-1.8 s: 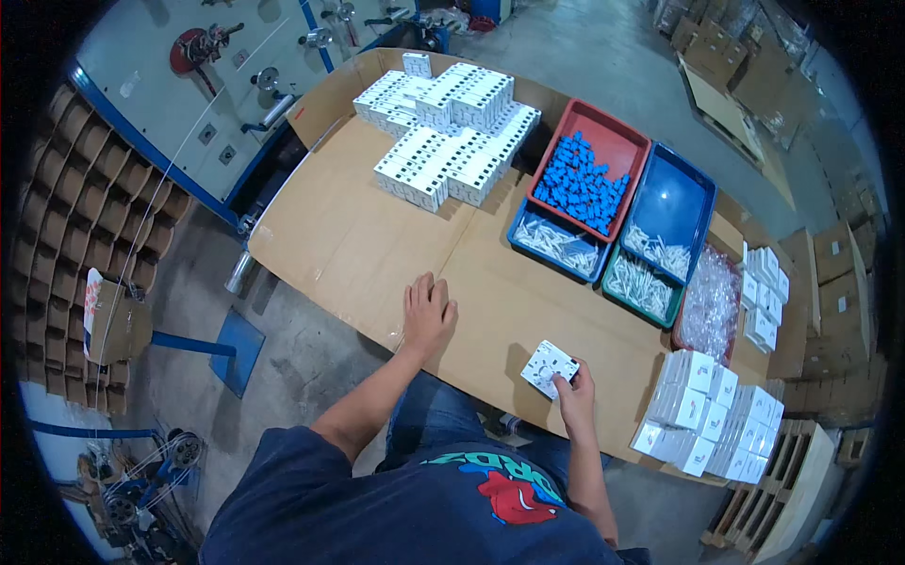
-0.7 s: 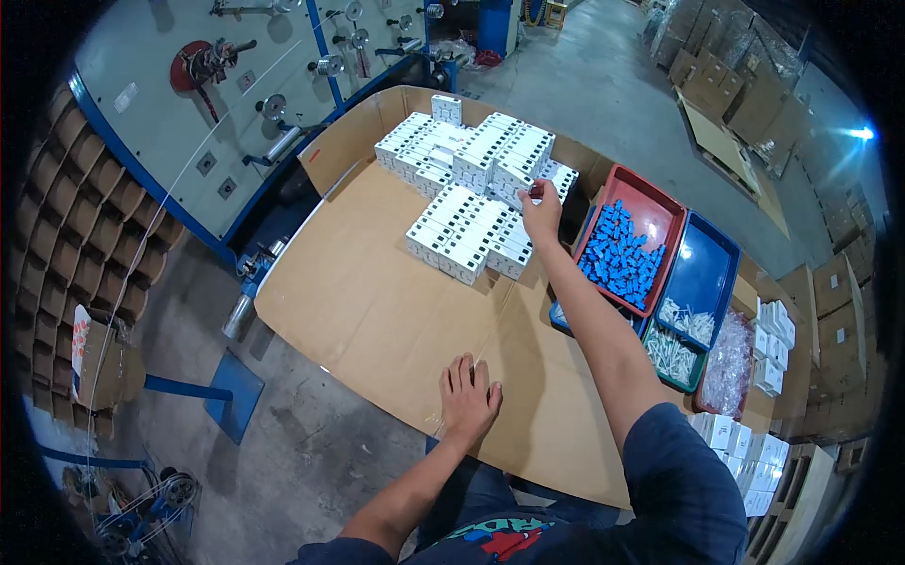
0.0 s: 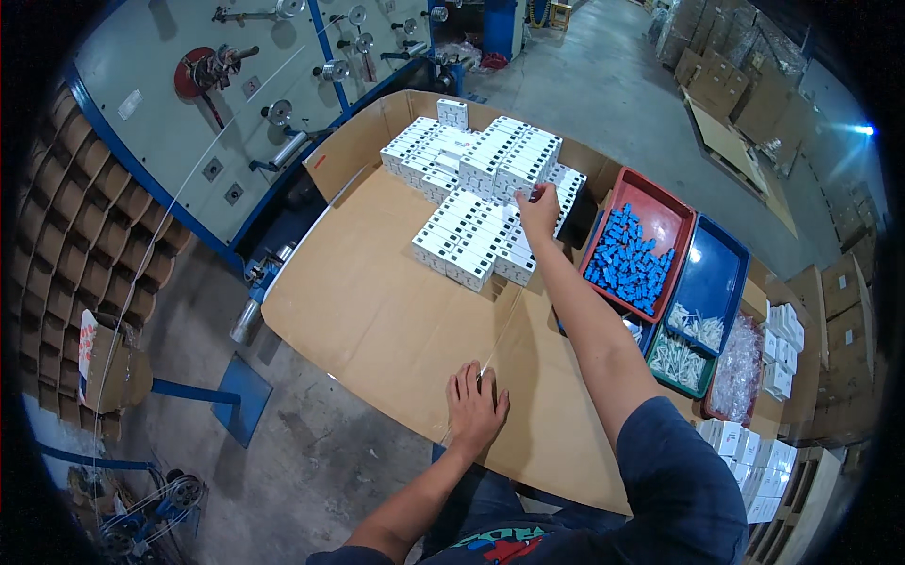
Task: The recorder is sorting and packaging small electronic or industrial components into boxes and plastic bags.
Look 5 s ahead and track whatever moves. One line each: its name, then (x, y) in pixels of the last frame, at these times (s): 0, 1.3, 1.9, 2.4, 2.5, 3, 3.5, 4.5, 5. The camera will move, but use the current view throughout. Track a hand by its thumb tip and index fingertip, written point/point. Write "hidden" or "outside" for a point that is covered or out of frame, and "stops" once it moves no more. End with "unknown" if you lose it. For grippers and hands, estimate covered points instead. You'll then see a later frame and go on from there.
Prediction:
white square plastic box with logo lid: (677, 499) (677, 499) (677, 499) (677, 499) (677, 499) (677, 497) (661, 503) (611, 500) (616, 495)
left hand: (504, 393)/(489, 371) (503, 386)/(488, 365) (509, 435)/(507, 426) (539, 482)/(532, 491) (547, 482)/(533, 493) (529, 473)/(524, 478) (545, 511)/(541, 501) (584, 455)/(619, 478) (597, 458)/(622, 470)
right hand: (516, 194)/(536, 190) (603, 445)/(599, 462) (593, 478)/(583, 496) (597, 479)/(584, 488) (614, 484)/(601, 493) (648, 504)/(664, 500) (646, 503)/(666, 503) (596, 518)/(632, 490) (608, 508)/(627, 491)

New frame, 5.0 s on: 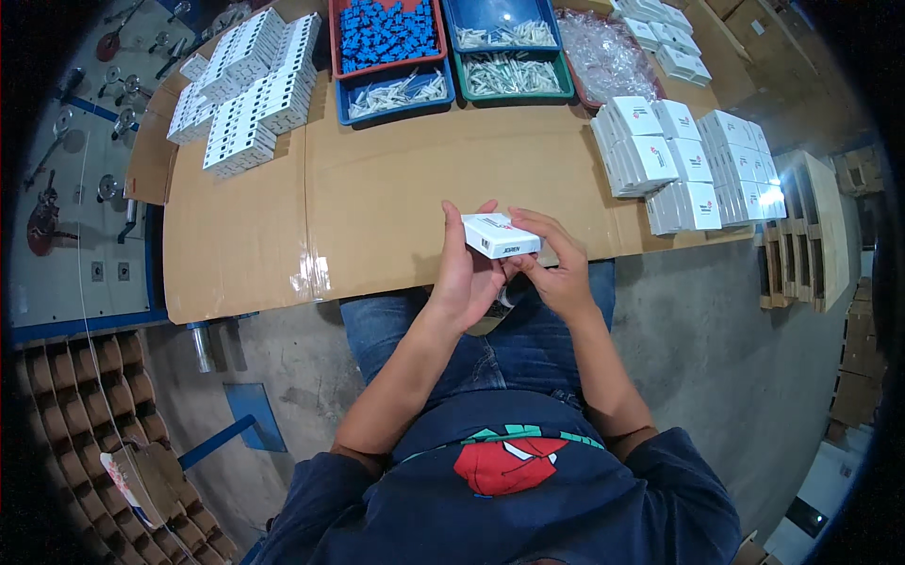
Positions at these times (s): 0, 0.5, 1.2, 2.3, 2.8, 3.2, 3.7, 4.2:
white square plastic box with logo lid: (499, 234) (501, 230) (484, 231) (488, 241) stops
left hand: (441, 206)/(504, 207) (439, 213)/(501, 221) (458, 217)/(500, 227) (478, 232)/(505, 230) (481, 239)/(505, 236) (480, 241)/(505, 239) (479, 245)/(502, 243) (472, 239)/(491, 229)
right hand: (512, 259)/(518, 224) (507, 257)/(513, 224) (485, 270)/(492, 221) (489, 273)/(483, 222) (499, 270)/(483, 230) (498, 269)/(482, 233) (501, 269)/(484, 235) (523, 250)/(497, 200)

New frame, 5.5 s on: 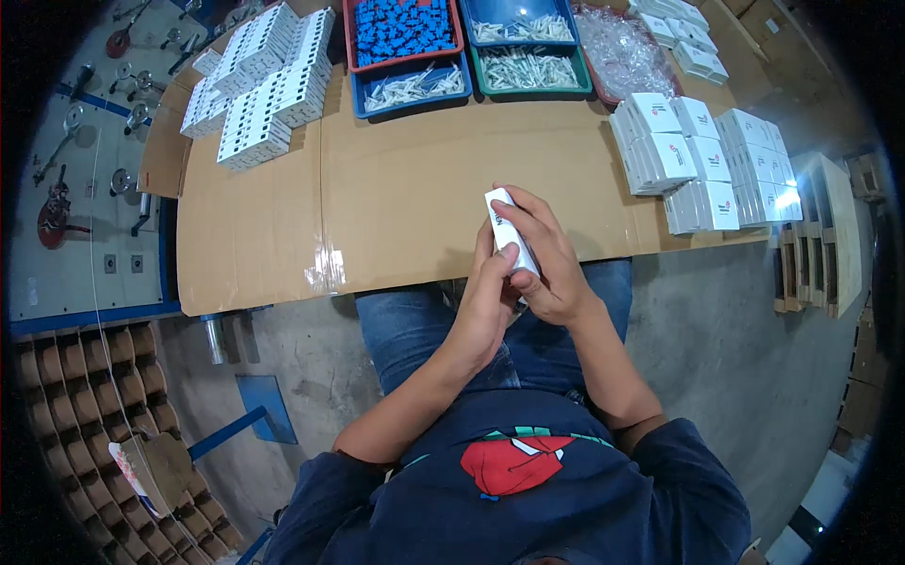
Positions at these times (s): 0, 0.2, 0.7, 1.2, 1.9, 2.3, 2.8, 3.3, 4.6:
white square plastic box with logo lid: (511, 233) (515, 233) (517, 235) (514, 237) (486, 261) (476, 255) (483, 250) (492, 248) (480, 242)
left hand: (501, 236)/(518, 216) (502, 238)/(519, 217) (511, 250)/(517, 223) (485, 233)/(522, 227) (412, 235)/(475, 217) (410, 229)/(460, 212) (432, 221)/(491, 223) (452, 218)/(505, 217) (469, 229)/(458, 205)
right hand: (511, 283)/(499, 205) (517, 280)/(502, 208) (528, 281)/(507, 216) (512, 290)/(505, 198) (499, 267)/(492, 215) (487, 263)/(485, 210) (491, 281)/(484, 226) (493, 269)/(479, 216) (545, 215)/(520, 224)

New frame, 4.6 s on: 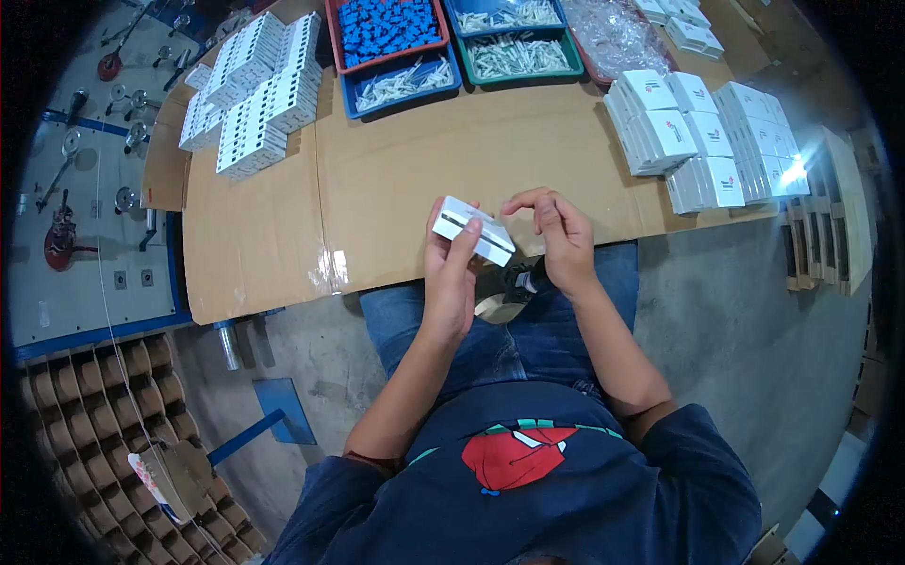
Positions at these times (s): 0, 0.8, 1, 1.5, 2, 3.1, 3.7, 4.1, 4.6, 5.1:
white square plastic box with logo lid: (475, 232) (479, 223) (482, 223) (485, 223) (485, 228) (499, 233) (502, 233) (504, 232) (491, 233) (463, 233)
left hand: (462, 220)/(452, 196) (490, 235)/(445, 193) (499, 238)/(455, 193) (500, 229)/(463, 195) (487, 222)/(479, 208) (480, 227)/(512, 222) (495, 232)/(521, 229) (513, 239)/(509, 212) (487, 229)/(489, 211) (460, 225)/(450, 219)
right hand: (537, 200)/(514, 211) (503, 252)/(486, 208) (503, 249)/(489, 208) (511, 232)/(492, 204) (509, 221)/(492, 209) (496, 264)/(494, 191) (531, 265)/(496, 205) (546, 260)/(501, 203) (539, 266)/(494, 196) (490, 252)/(483, 205)

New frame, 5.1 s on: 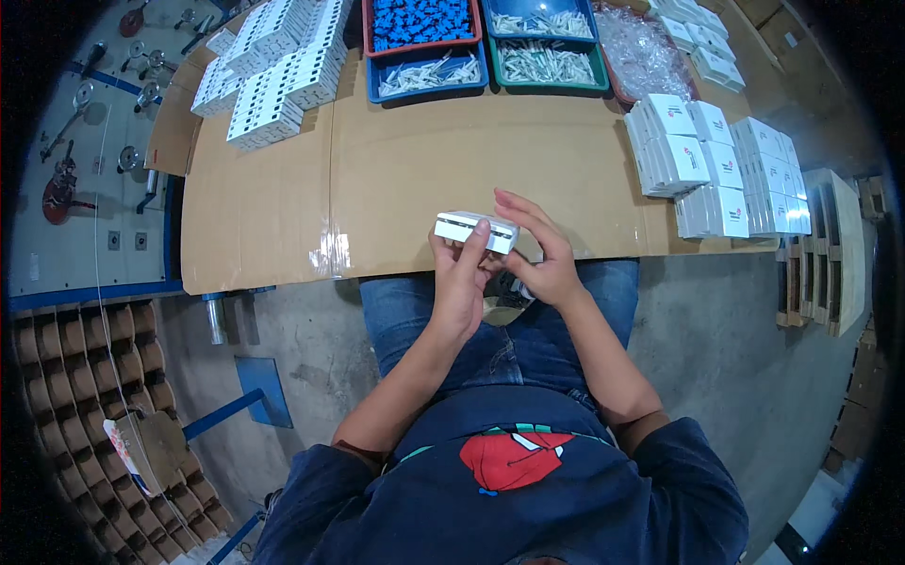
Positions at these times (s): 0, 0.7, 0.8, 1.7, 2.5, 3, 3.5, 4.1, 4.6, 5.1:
white square plastic box with logo lid: (477, 232) (510, 223) (511, 226) (496, 223) (483, 243) (492, 249) (526, 274) (535, 275) (512, 229) (474, 229)
left hand: (475, 224)/(464, 217) (482, 232)/(475, 218) (486, 233)/(478, 219) (488, 240)/(467, 217) (498, 246)/(479, 222) (508, 256)/(492, 229) (540, 281)/(515, 230) (540, 287)/(533, 248) (499, 243)/(479, 215) (453, 210)/(478, 205)
right hand: (501, 254)/(500, 207) (533, 220)/(521, 211) (540, 217)/(522, 213) (504, 238)/(506, 206) (502, 252)/(498, 228) (501, 264)/(497, 234) (498, 279)/(483, 260) (504, 279)/(497, 264) (501, 257)/(497, 232) (490, 258)/(494, 223)

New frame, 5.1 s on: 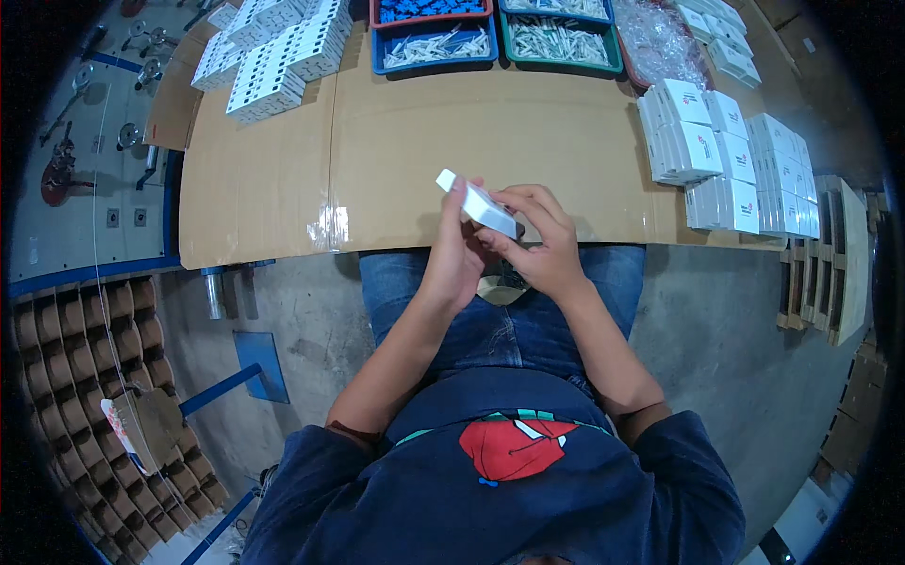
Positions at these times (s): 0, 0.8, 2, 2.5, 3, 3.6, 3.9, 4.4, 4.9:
white square plastic box with logo lid: (478, 205) (494, 209) (500, 218) (498, 227) (500, 239) (541, 229) (545, 215) (515, 235) (520, 236)
left hand: (456, 184)/(482, 181) (494, 208)/(490, 178) (493, 214)/(518, 209) (497, 222)/(512, 202) (493, 235)/(515, 226) (557, 253)/(504, 177) (563, 264)/(509, 180) (491, 226)/(538, 225) (495, 215)/(532, 211)
right hand: (494, 236)/(499, 200) (503, 254)/(501, 178) (525, 238)/(495, 203) (527, 245)/(493, 209) (536, 256)/(494, 222) (575, 220)/(551, 184) (549, 239)/(535, 188) (509, 268)/(506, 218) (506, 277)/(506, 209)

